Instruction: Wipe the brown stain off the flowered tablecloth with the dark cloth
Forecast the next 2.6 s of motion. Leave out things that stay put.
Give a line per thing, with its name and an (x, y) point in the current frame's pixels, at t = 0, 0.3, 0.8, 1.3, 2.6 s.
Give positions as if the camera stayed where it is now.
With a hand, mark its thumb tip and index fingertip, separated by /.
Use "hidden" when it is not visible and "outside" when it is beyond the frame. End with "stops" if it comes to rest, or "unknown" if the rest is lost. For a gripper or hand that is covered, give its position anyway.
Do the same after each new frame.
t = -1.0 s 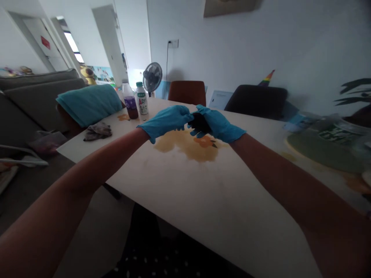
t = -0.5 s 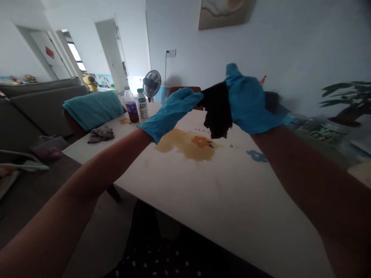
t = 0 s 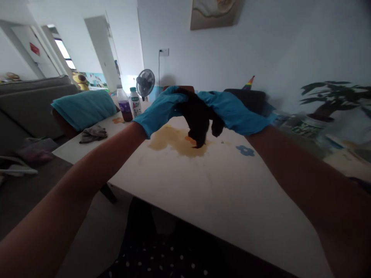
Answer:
dark cleaning cloth: (198, 117) (204, 121) (248, 146) hidden (124, 163)
left hand: (183, 98)/(192, 94) (196, 113)/(201, 108) unknown
right hand: (196, 96)/(204, 102) (209, 111)/(216, 109) (267, 119)/(266, 117) unknown

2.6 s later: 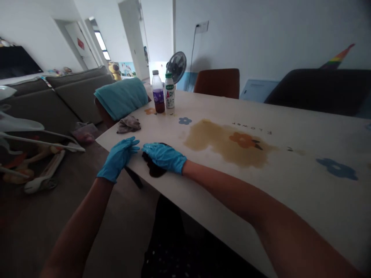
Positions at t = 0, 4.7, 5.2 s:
dark cleaning cloth: (157, 161) (294, 144) (291, 160)
right hand: (151, 154)/(145, 151) (293, 136)/(294, 134) (283, 153)/(281, 143)

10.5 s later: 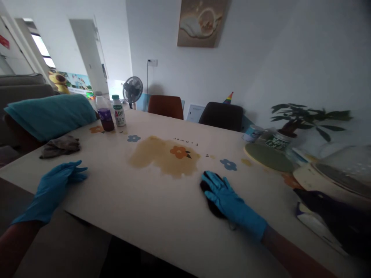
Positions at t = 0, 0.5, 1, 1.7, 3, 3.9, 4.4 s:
dark cleaning cloth: (213, 196) (215, 152) (209, 174) (192, 216) (197, 211) stops
right hand: (206, 189)/(201, 175) (211, 148)/(211, 144) (202, 173)/(198, 163) (181, 221)/(176, 196) (187, 209)/(180, 189) stops

